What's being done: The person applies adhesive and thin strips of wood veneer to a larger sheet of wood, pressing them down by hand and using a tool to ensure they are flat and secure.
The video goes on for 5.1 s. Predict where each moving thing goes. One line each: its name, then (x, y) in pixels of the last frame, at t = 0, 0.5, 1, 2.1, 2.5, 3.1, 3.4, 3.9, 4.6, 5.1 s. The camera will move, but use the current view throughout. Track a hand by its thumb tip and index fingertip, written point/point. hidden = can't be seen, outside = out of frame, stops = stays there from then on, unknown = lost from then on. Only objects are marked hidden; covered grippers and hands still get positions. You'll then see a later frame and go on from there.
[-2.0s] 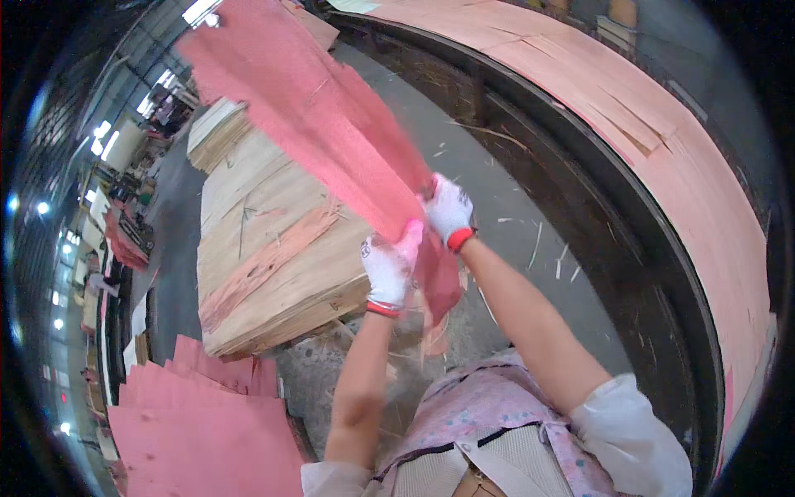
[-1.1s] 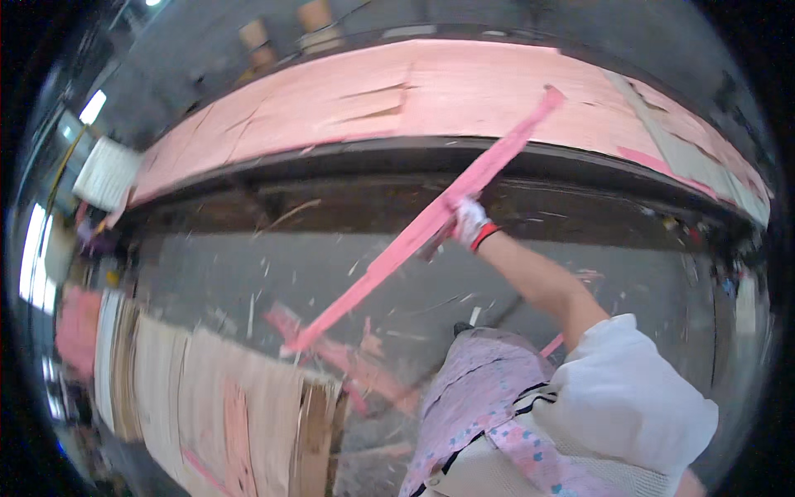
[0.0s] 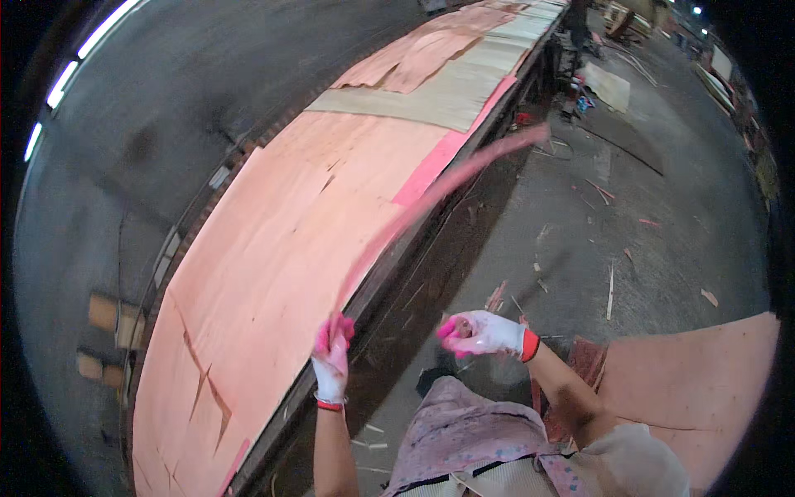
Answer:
narrow pink veneer strip: (391, 230) (407, 107) (466, 42) (432, 47) (407, 55) (414, 39) (414, 46) (406, 43) (405, 33) (405, 33)
flat metal knife: (460, 328) (499, 198) (514, 119) (458, 29) (433, 38) (428, 42) (430, 46) (468, 61) (479, 69) (484, 71)
left hand: (342, 329)/(340, 315) (421, 118)/(429, 109) (474, 76)/(475, 78) (441, 76)/(426, 84) (420, 74)/(401, 71) (415, 86)/(397, 88) (417, 83)/(399, 85) (385, 89)/(384, 93) (470, 120)/(475, 126) (549, 179)/(551, 182)
right hand: (449, 346)/(444, 338) (478, 200)/(472, 190) (518, 100)/(509, 104) (453, 19)/(450, 20) (424, 28)/(422, 30) (411, 39)/(413, 40) (425, 40)/(425, 41) (463, 55)/(461, 57) (468, 66)/(465, 70) (465, 72)/(460, 76)

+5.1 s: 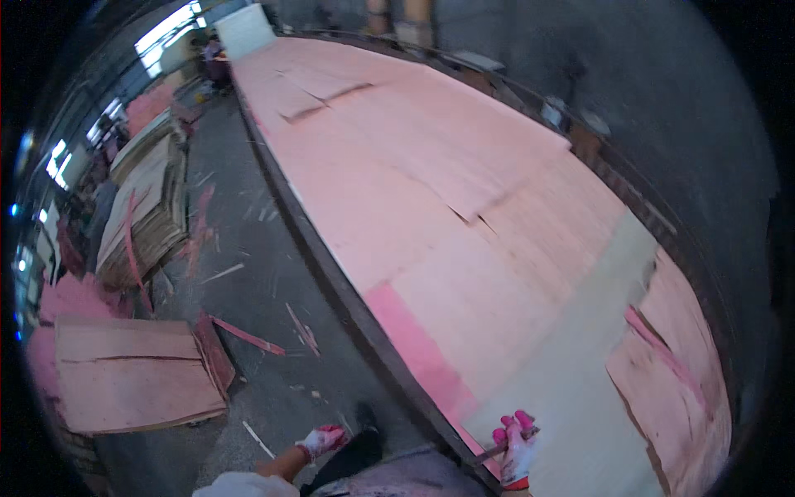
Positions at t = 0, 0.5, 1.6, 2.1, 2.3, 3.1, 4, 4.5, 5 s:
flat metal knife: (501, 449) (307, 332) hidden hidden (190, 114) (170, 113) (167, 111) (170, 114) (179, 111)
left hand: (341, 429)/(345, 432) (251, 358)/(258, 357) (180, 238)/(185, 242) (177, 190)/(176, 192) (179, 189)/(181, 191) (166, 141)/(167, 144) (161, 137)/(163, 139) (156, 135)/(157, 136) (143, 122)/(143, 125)
right hand: (511, 421)/(518, 412) (295, 307)/(301, 294) (201, 145)/(201, 141) (198, 115)/(198, 114) (187, 115)/(187, 114) (167, 112)/(168, 113) (160, 111)/(162, 113) (168, 116)/(168, 118) (178, 112)/(179, 110)

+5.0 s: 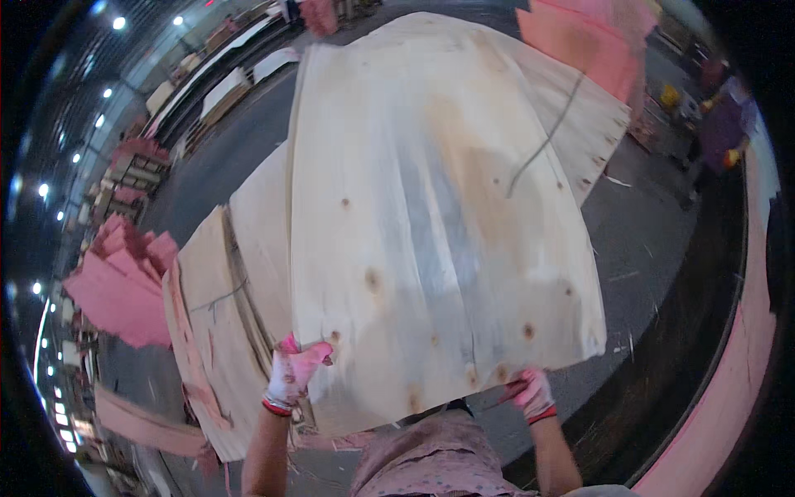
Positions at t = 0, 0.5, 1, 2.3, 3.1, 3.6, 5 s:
flat metal knife: (507, 396) hidden hidden outside outside hidden hidden
pale veneer sheet with blue-gray streak: (435, 224) (267, 299) (160, 444) hidden outside outside outside
left hand: (314, 343)/(322, 334) outside/(250, 496) outside outside outside outside outside
right hand: (521, 374)/(525, 383) (423, 401)/(420, 405) (304, 440)/(296, 437) outside outside outside outside

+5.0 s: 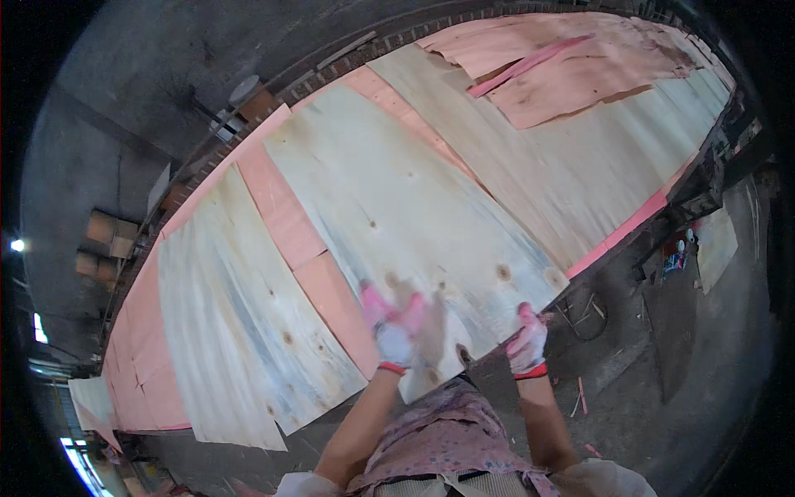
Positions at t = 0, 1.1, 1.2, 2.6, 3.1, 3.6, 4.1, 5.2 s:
pale veneer sheet with blue-gray streak: (255, 311) (247, 312) (238, 317) (212, 316) (265, 287) (289, 271) stops
pale knotty veneer sheet: (404, 217) (396, 216) (389, 220) hidden (375, 211) stops
plain pale veneer sheet: (199, 354) (199, 354) (199, 354) (199, 354) (199, 354) (199, 354) (199, 354) (200, 329)
left hand: (396, 309)/(394, 308) (338, 352)/(339, 358) (332, 367)/(333, 372) (269, 398)/(273, 386) (309, 395)/(317, 396) (303, 378)/(306, 382) (290, 375)/(296, 378) (279, 455)/(281, 456)
right hand: (512, 310)/(507, 311) (502, 290)/(505, 296) (504, 289)/(509, 297) (336, 380)/(335, 377) (361, 388)/(355, 391) (352, 383)/(349, 381) (351, 374)/(349, 373) (337, 377)/(339, 379)

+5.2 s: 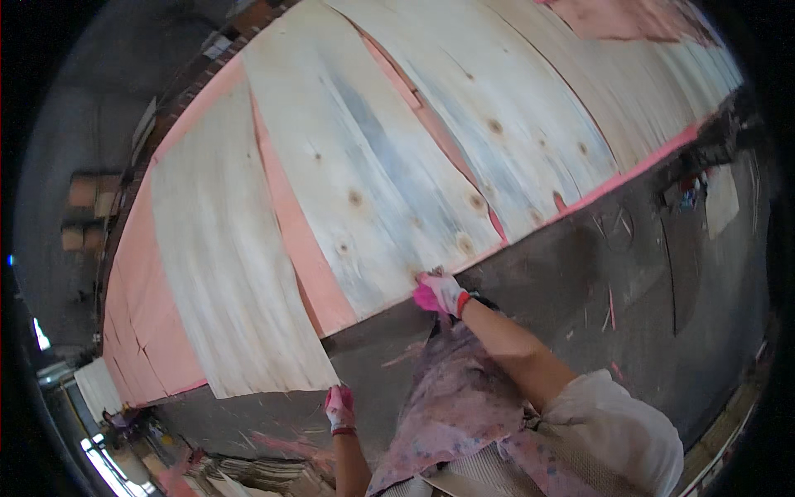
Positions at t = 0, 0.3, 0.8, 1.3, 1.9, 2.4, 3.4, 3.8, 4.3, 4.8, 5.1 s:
wide pink veneer strip: hidden outside outside outside outside outside outside outside outside outside (241, 489)
flat metal knife: hidden hidden hidden hidden hidden hidden (261, 306) (293, 380) (258, 454) outside outside
plain pale veneer sheet: (226, 242) (239, 257) (232, 269) (233, 247) (235, 257) (240, 279) (234, 249) stops
left hand: (332, 390)/(334, 391) (327, 394)/(329, 396) (268, 389)/(277, 381) (273, 350)/(282, 350) (279, 343)/(288, 345) (300, 345)/(281, 337) (376, 469)/(381, 465) (324, 485)/(329, 483) outside outside outside/(242, 493)
right hand: (417, 278)/(414, 282) (407, 338)/(414, 340) (328, 372)/(335, 368) (351, 286)/(363, 280) (329, 306)/(329, 290) (330, 314)/(330, 295) (279, 333)/(279, 326) (297, 389)/(298, 387) (257, 456)/(256, 454) outside/(283, 493) outside

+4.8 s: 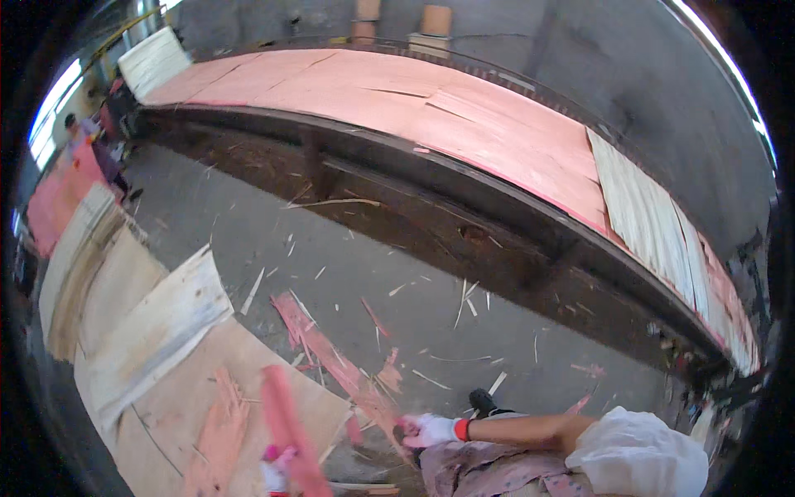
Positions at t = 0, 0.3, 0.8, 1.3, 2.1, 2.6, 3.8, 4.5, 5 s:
wide pink veneer strip: (292, 441) (428, 332) (637, 325) (670, 319) (691, 335) (727, 375) (722, 237) (699, 242) (668, 282)
flat metal knife: (405, 441) (476, 426) (587, 380) (654, 335) (662, 353) (669, 446) (729, 248) (701, 252) (681, 292)
pink veneer scrap: hidden hidden hidden hidden hidden (625, 226) (602, 292) stops
left hand: (285, 460)/(280, 455) (426, 376)/(397, 345) (628, 332)/(620, 322) (661, 305)/(662, 302) (692, 319)/(690, 320) (631, 124)/(627, 114) (705, 261)/(703, 262) (694, 269)/(691, 272) (664, 296)/(660, 300)
right hand: (402, 447)/(395, 428) (407, 412)/(401, 407) (662, 314)/(666, 304) (657, 316)/(657, 316) (672, 347)/(673, 350) (687, 441)/(682, 449) (731, 237)/(731, 234) (702, 242)/(700, 240) (674, 277)/(670, 281)

